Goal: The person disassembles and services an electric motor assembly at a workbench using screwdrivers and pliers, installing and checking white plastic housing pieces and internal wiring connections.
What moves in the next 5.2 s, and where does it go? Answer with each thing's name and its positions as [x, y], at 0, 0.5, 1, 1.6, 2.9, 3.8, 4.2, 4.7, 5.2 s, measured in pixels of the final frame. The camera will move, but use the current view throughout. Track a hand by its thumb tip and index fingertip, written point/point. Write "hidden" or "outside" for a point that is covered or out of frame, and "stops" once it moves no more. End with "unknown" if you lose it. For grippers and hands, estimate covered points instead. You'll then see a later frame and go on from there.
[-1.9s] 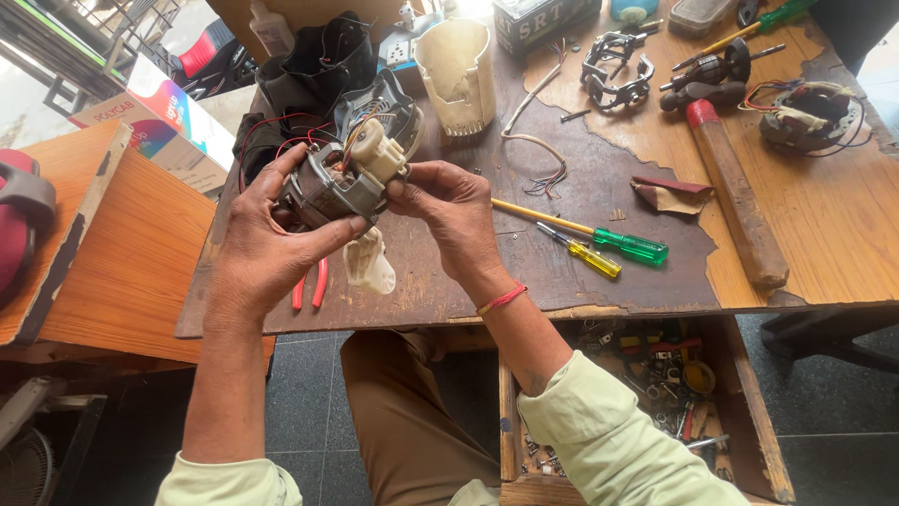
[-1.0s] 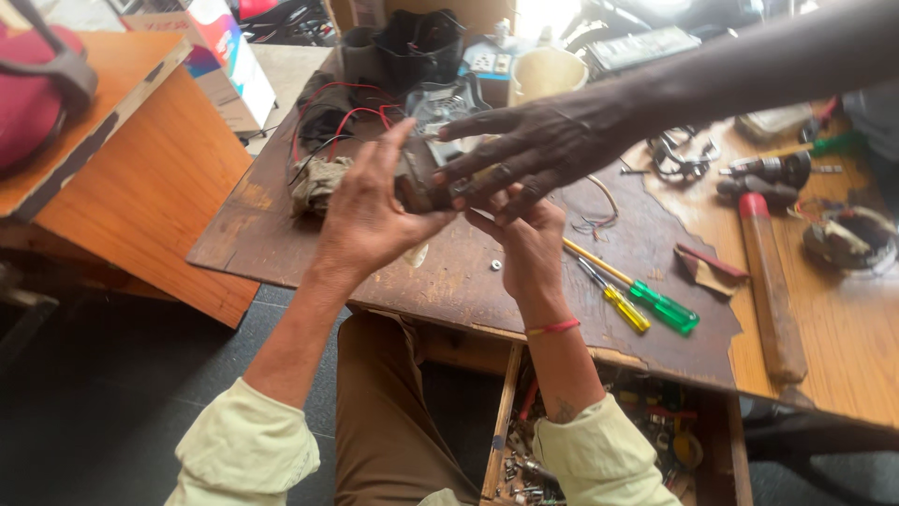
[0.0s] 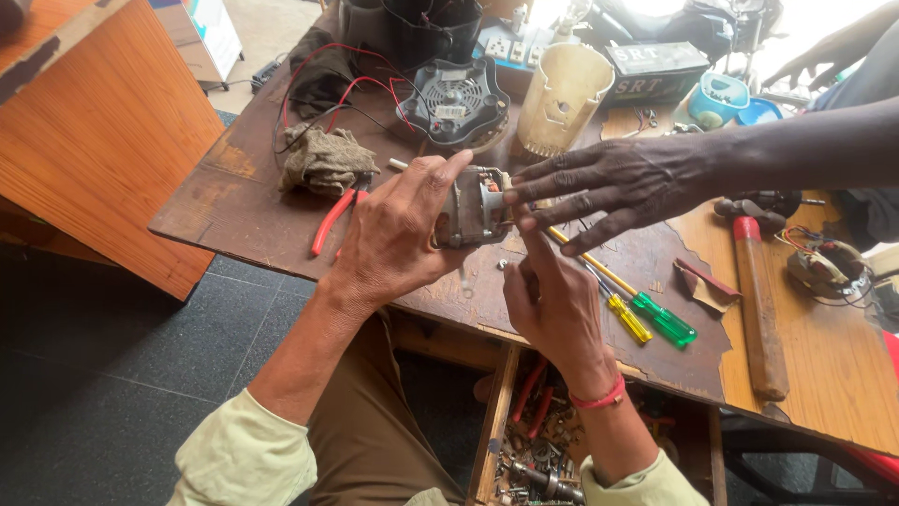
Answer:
electric motor assembly with white plastic gearbox: [475, 208] [481, 219] [491, 207] [467, 201] [477, 209] [474, 215] [480, 223] [486, 224] [487, 220]
long screwdriver with green handle and yellow shaft: [622, 285] [622, 285] [622, 285] [622, 285] [622, 285] [622, 285] [606, 264] [690, 332] [552, 358]
left hand: [470, 245]/[466, 146] [458, 255]/[471, 162] [503, 259]/[462, 153] [450, 214]/[448, 176] [473, 210]/[480, 184] [472, 187]/[494, 192] [480, 200]/[505, 184] [505, 239]/[489, 178] [498, 240]/[505, 189]
right hand: [510, 269]/[526, 205] [550, 287]/[548, 190] [553, 271]/[581, 220] [498, 303]/[510, 246] [567, 277]/[568, 267] [625, 311]/[632, 296] [644, 301]/[643, 282] [708, 357]/[686, 330] [605, 436]/[591, 413]

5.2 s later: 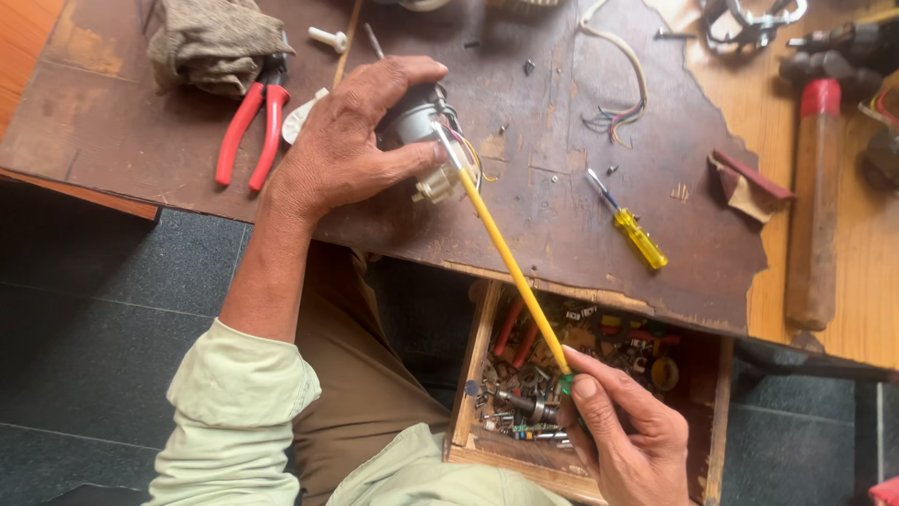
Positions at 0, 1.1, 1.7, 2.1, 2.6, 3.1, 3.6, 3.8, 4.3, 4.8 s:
electric motor assembly with white plastic gearbox: [419, 126] [415, 130] [428, 127] [427, 128] [427, 128] [443, 133] [439, 128] [444, 128] [430, 128] [410, 125]
long screwdriver with green handle and yellow shaft: [525, 292] [545, 283] [578, 262] [597, 270] [598, 237] [612, 199] [612, 163] [610, 156] [596, 144] [595, 132]
left hand: [438, 154]/[439, 74] [443, 140]/[435, 74] [449, 139]/[429, 67] [451, 143]/[435, 88] [460, 143]/[439, 83] [452, 121]/[447, 58] [445, 81]/[463, 74] [441, 79]/[460, 67] [410, 83]/[435, 22] [382, 92]/[379, 78]
right hand: [584, 384]/[570, 355] [586, 381]/[594, 340] [627, 368]/[629, 315] [673, 355]/[644, 310] [669, 324]/[679, 271] [687, 271]/[704, 252] [675, 208]/[683, 198] [683, 203]/[678, 187] [655, 186]/[652, 170] [626, 163]/[627, 143]

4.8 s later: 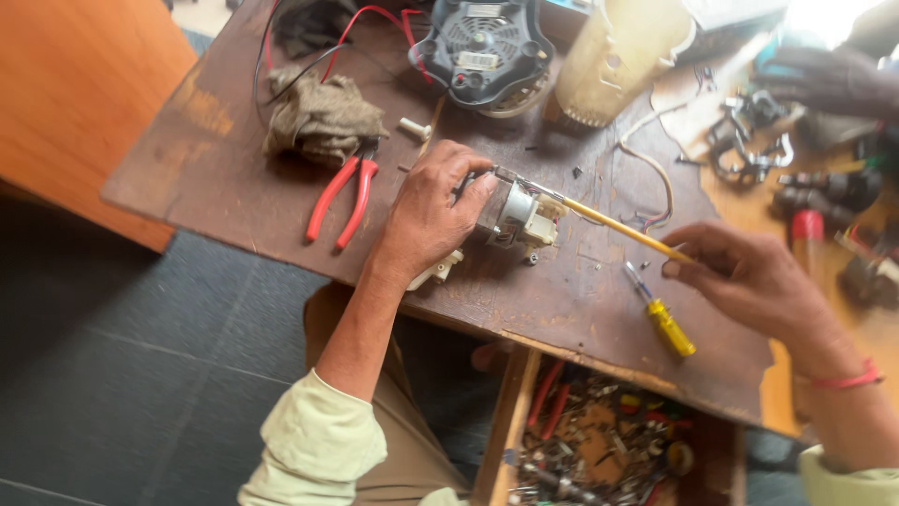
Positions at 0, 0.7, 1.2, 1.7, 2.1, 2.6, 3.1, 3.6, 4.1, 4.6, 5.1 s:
long screwdriver with green handle and yellow shaft: [642, 239] [637, 234] [631, 237] [635, 239] [632, 238] [628, 235] [638, 231] [683, 233] [721, 243] [744, 287] [751, 293]
left hand: [490, 180]/[486, 168] [495, 194]/[489, 165] [493, 196]/[488, 167] [495, 195]/[490, 168] [495, 192]/[488, 167] [494, 194]/[490, 169] [492, 193]/[489, 167] [509, 173]/[510, 152] [527, 173]/[532, 180] [532, 182]/[531, 176] [522, 179]/[526, 177]
right hand: [671, 270]/[670, 253] [666, 257]/[665, 248] [647, 252]/[645, 246] [639, 242]/[637, 239] [627, 244]/[637, 233] [625, 239]/[621, 225] [622, 226]/[622, 221] [627, 224]/[623, 215] [634, 232]/[643, 221] [674, 245]/[679, 241] [668, 247]/[669, 246]

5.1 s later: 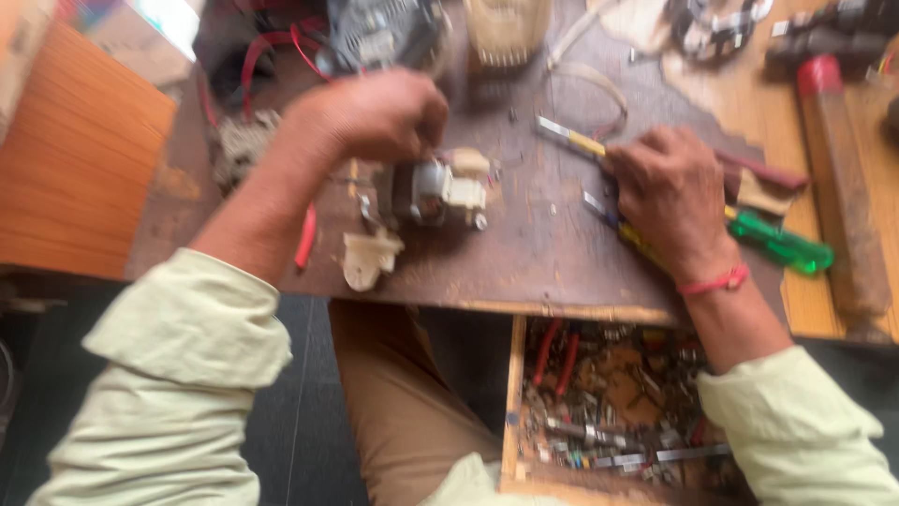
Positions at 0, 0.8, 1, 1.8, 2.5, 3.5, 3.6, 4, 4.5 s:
electric motor assembly with white plastic gearbox: [421, 193] [411, 195] [413, 191] [416, 182] [406, 203] [400, 205] [390, 212] [411, 191] [410, 187]
long screwdriver with green handle and yellow shaft: [681, 193] [668, 206] stops
left hand: [418, 155]/[428, 150] [410, 155]/[429, 156] [416, 157]/[423, 156] [424, 155]/[430, 147] [415, 173]/[423, 177] [403, 173]/[414, 175] [407, 176]/[413, 169] [403, 153]/[423, 156] [420, 148]/[432, 139]
right hand: [612, 165]/[612, 164] [483, 141]/[475, 124] [481, 121]/[483, 104] [489, 146]/[490, 135] [474, 163]/[475, 136] [480, 177]/[466, 162] [477, 179]/[463, 160] [487, 157]/[478, 149] [485, 159]/[481, 156]

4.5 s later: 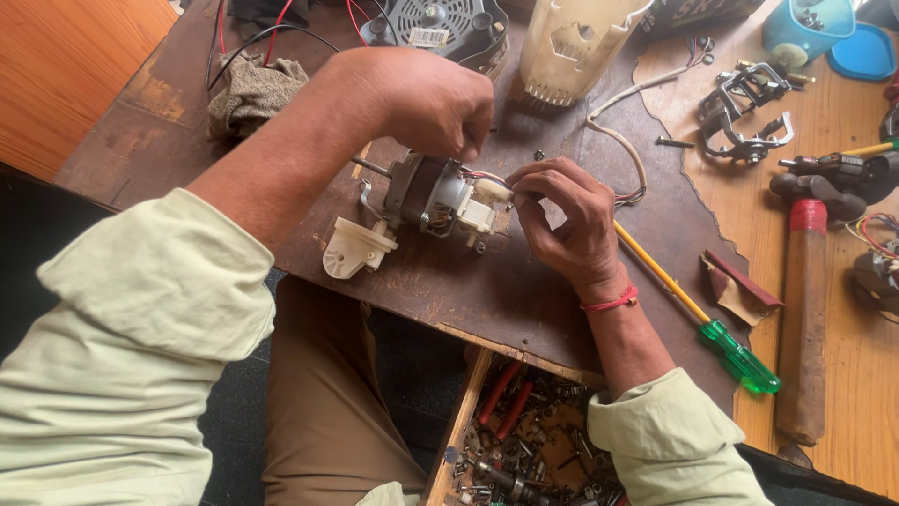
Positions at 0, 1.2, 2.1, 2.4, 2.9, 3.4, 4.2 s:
left hand: [457, 159]/[469, 154] [445, 169]/[466, 163] [454, 166]/[466, 167] [460, 173]/[471, 159] [461, 178]/[468, 159] [453, 152]/[470, 156] [508, 141]/[521, 134]

